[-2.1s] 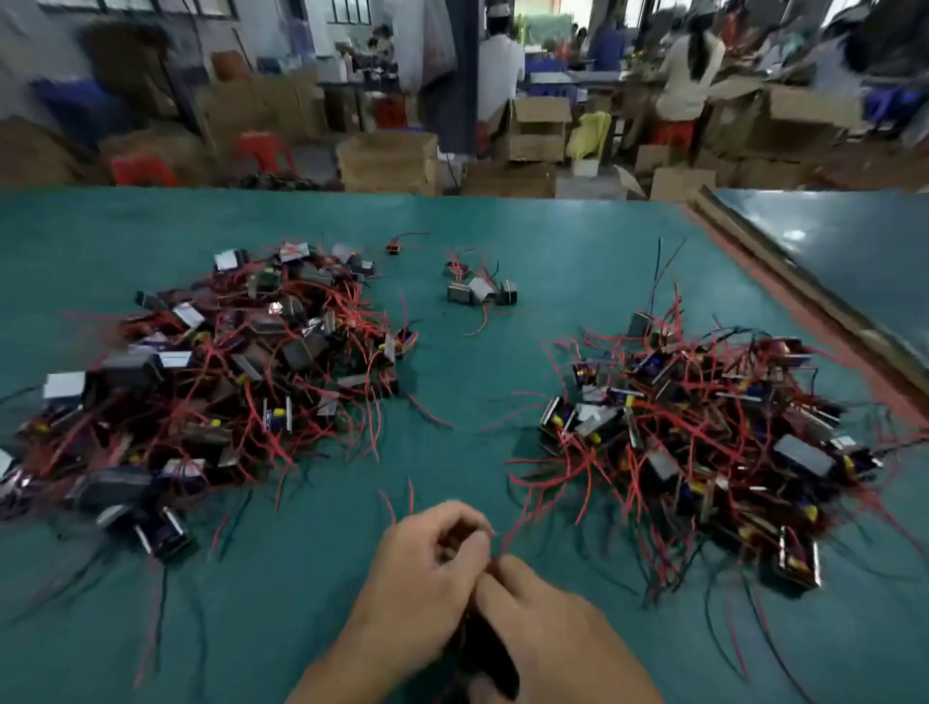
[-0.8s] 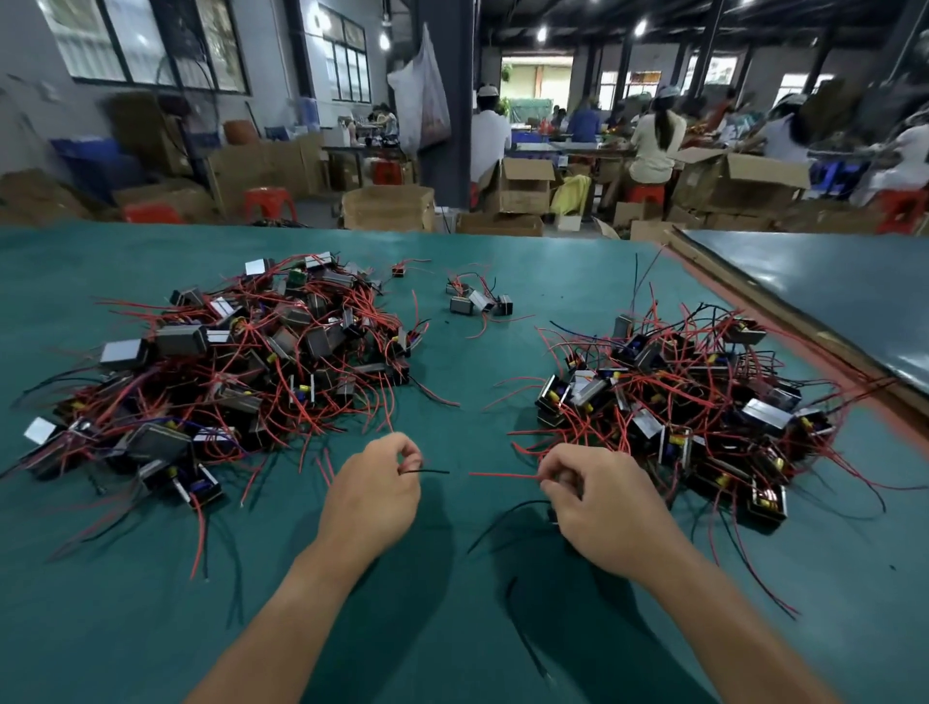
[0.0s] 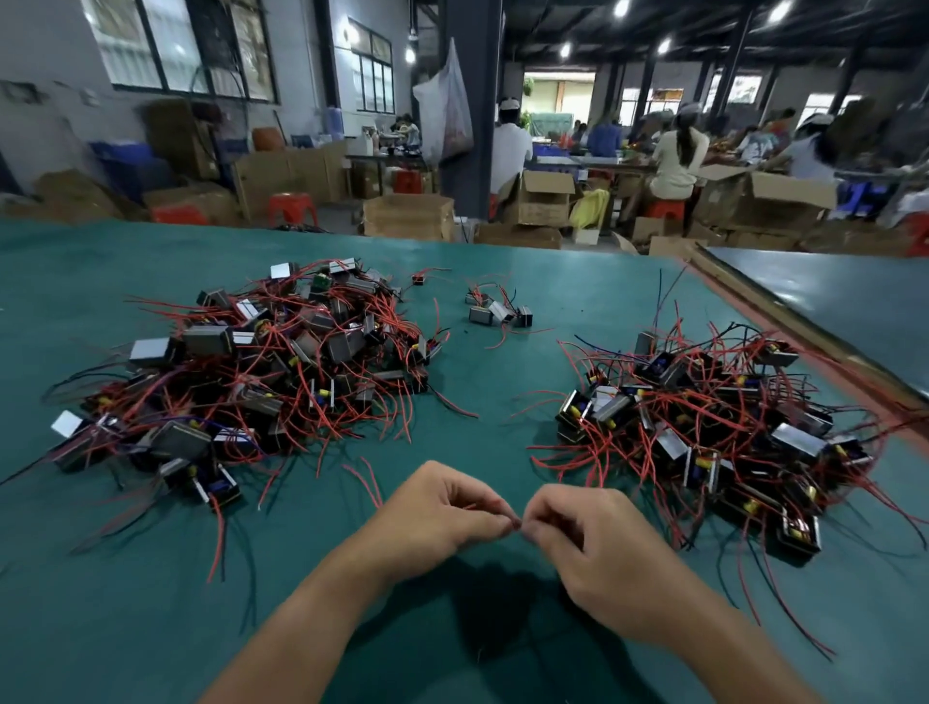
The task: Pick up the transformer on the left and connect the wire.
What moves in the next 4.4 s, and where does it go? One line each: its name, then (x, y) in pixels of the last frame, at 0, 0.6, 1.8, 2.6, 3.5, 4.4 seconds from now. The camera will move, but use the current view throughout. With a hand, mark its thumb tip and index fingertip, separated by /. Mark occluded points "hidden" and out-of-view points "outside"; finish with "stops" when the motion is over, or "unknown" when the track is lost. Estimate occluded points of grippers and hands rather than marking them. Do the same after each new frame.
larger black transformer with yellow core and red wires: (583, 554) (586, 574) hidden hidden hidden (570, 574)
left hand: (511, 524)/(520, 532) (474, 467)/(496, 478) (431, 511)/(458, 508) (510, 518)/(501, 486) (510, 501)/(507, 492) (515, 494)/(516, 503)
right hand: (521, 525)/(535, 547) (570, 478)/(557, 465) (514, 530)/(502, 518) (551, 497)/(518, 476) (523, 489)/(529, 501) (536, 478)/(537, 493)

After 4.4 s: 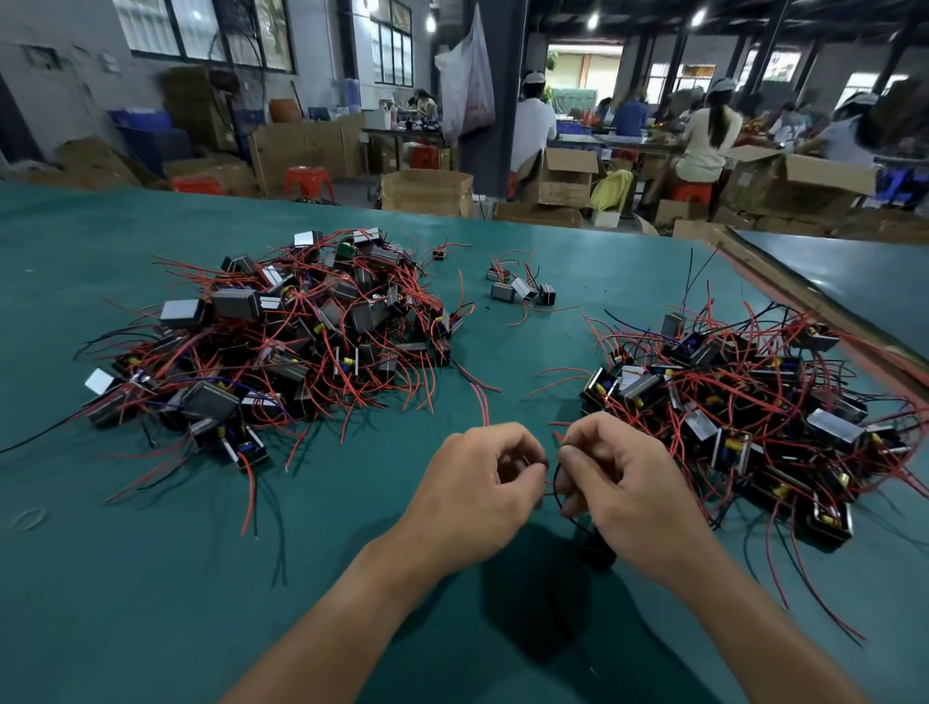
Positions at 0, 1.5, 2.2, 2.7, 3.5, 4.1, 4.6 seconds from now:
larger black transformer with yellow core and red wires: (597, 547) (593, 544) (593, 539) (598, 542) (607, 556) (594, 550) (568, 554)
left hand: (542, 466)/(543, 475) (546, 488)/(569, 480) (540, 459)/(548, 470) (553, 479)/(552, 479) (562, 514)/(559, 507) (553, 477)/(564, 482) (539, 471)/(546, 484)
right hand: (563, 451)/(565, 466) (546, 465)/(543, 467) (560, 469)/(556, 468) (557, 461)/(563, 453) (548, 505)/(543, 506) (560, 457)/(561, 457) (554, 470)/(559, 475)

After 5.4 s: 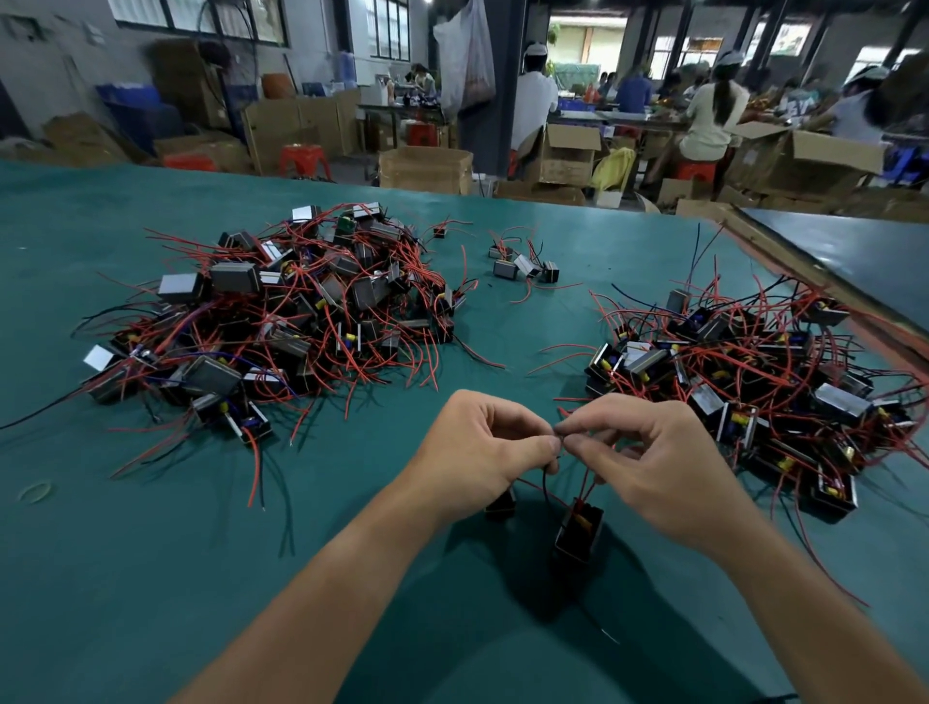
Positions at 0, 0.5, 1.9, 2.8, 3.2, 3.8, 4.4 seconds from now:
larger black transformer with yellow core and red wires: (578, 533) (579, 532) (571, 536) (574, 541) (560, 550) (556, 560) (555, 562)
left hand: (553, 445)/(558, 452) (551, 443)/(557, 452) (548, 449)/(556, 460) (554, 450)/(562, 462) (546, 458)/(557, 466) (555, 457)/(565, 473) (555, 463)/(566, 478)
right hand: (561, 443)/(555, 441) (560, 440)/(559, 442) (551, 456)/(564, 450) (565, 432)/(572, 442) (559, 459)/(553, 452) (559, 444)/(570, 469) (562, 460)/(574, 485)

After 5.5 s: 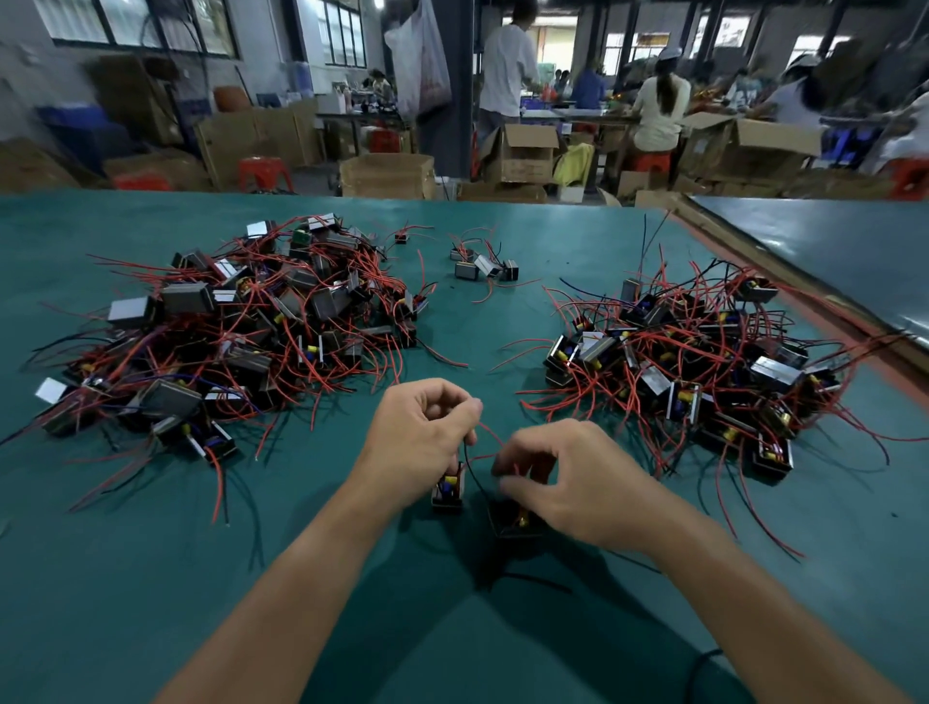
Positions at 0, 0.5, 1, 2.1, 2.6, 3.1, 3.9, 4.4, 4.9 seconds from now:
small black transformer with red and black wires: (449, 488) (451, 488) (453, 488) (437, 530) (444, 519) (443, 522) (450, 514) stops
larger black transformer with yellow core and red wires: (517, 518) (535, 500) (542, 493) (563, 523) stops
left hand: (473, 401)/(475, 419) (479, 402)/(486, 414) (485, 382)/(501, 415) (501, 471)/(511, 438) (519, 456)/(510, 444) (515, 472)/(515, 471) (494, 406)/(494, 428) (502, 418)/(502, 428) (523, 443)/(514, 468)
right hand: (495, 480)/(497, 481) (526, 425)/(531, 399) (539, 413)/(535, 407) (524, 433)/(512, 439) (522, 432)/(523, 444) (526, 416)/(531, 434) (527, 420)/(516, 422) (518, 430)/(504, 424) (522, 450)/(509, 451)

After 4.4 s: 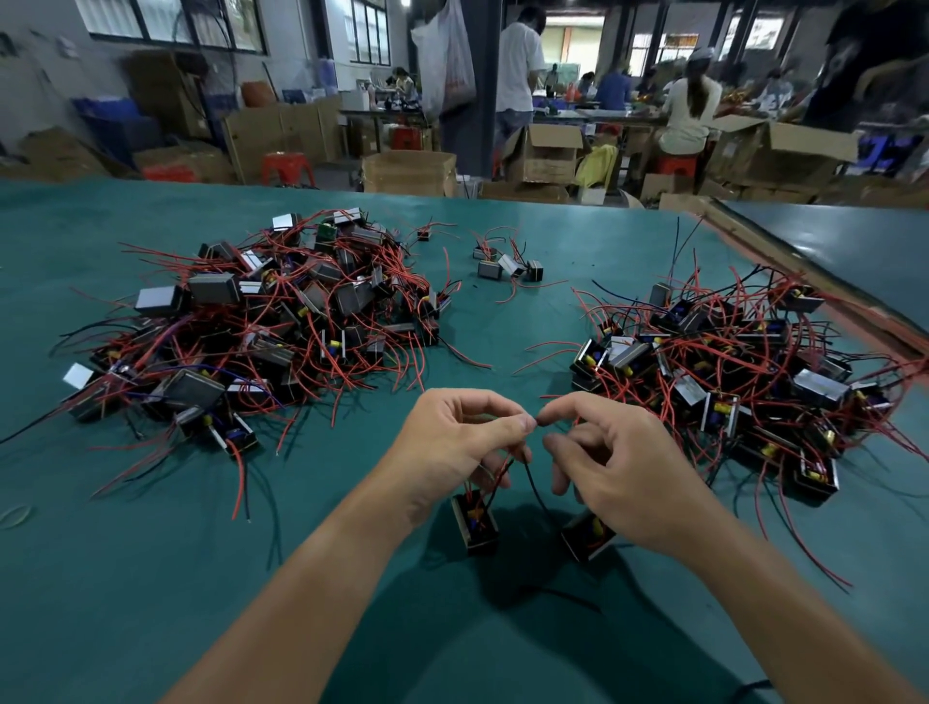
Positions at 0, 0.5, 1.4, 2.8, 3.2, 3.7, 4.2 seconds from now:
left hand: (532, 423)/(532, 433) (554, 450)/(545, 476) (534, 428)/(533, 440) (545, 447)/(551, 441) (543, 433)/(547, 443) (554, 448)/(544, 474) (555, 458)/(561, 467)
right hand: (547, 435)/(533, 429) (551, 457)/(538, 458) (561, 424)/(543, 396) (548, 437)/(538, 424) (549, 435)/(540, 431) (548, 456)/(537, 443) (545, 453)/(569, 467)

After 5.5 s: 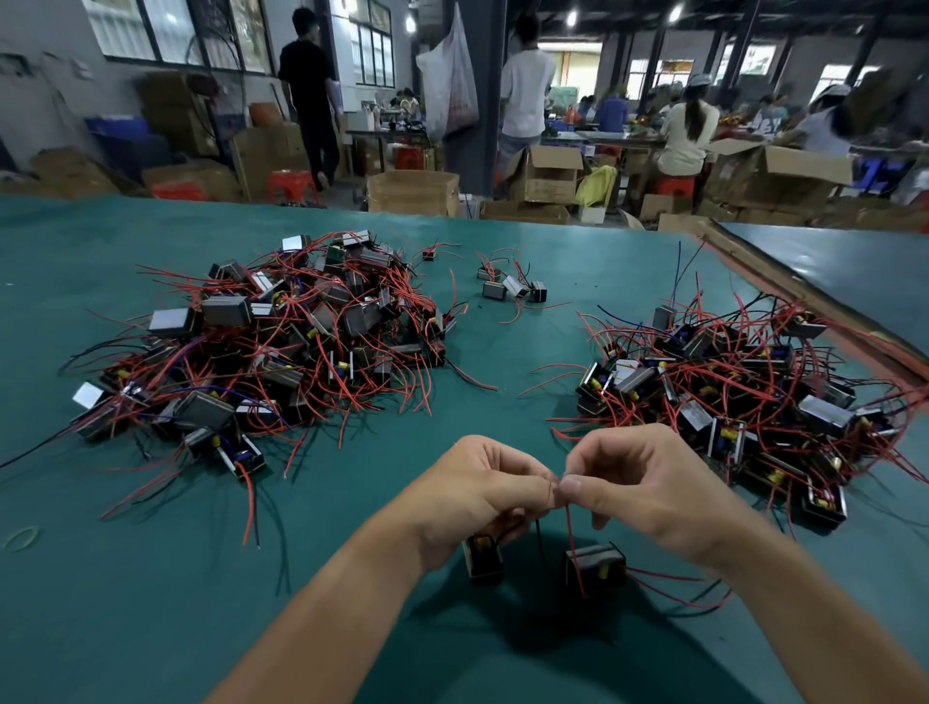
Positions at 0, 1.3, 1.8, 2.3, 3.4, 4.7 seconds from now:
small black transformer with red and black wires: (483, 557) (486, 557) (487, 560) (483, 555) (486, 558) (516, 573)
larger black transformer with yellow core and red wires: (595, 569) (594, 568) (594, 570) (587, 570) (591, 575) (583, 595)
left hand: (557, 504)/(562, 510) (554, 476)/(559, 488) (563, 483)/(559, 495) (552, 476)/(557, 488) (561, 480)/(561, 492) (528, 415)/(526, 431)
right hand: (556, 485)/(566, 493) (556, 456)/(579, 500) (568, 481)/(543, 466) (547, 468)/(568, 486) (567, 472)/(574, 496) (522, 506)/(548, 561)

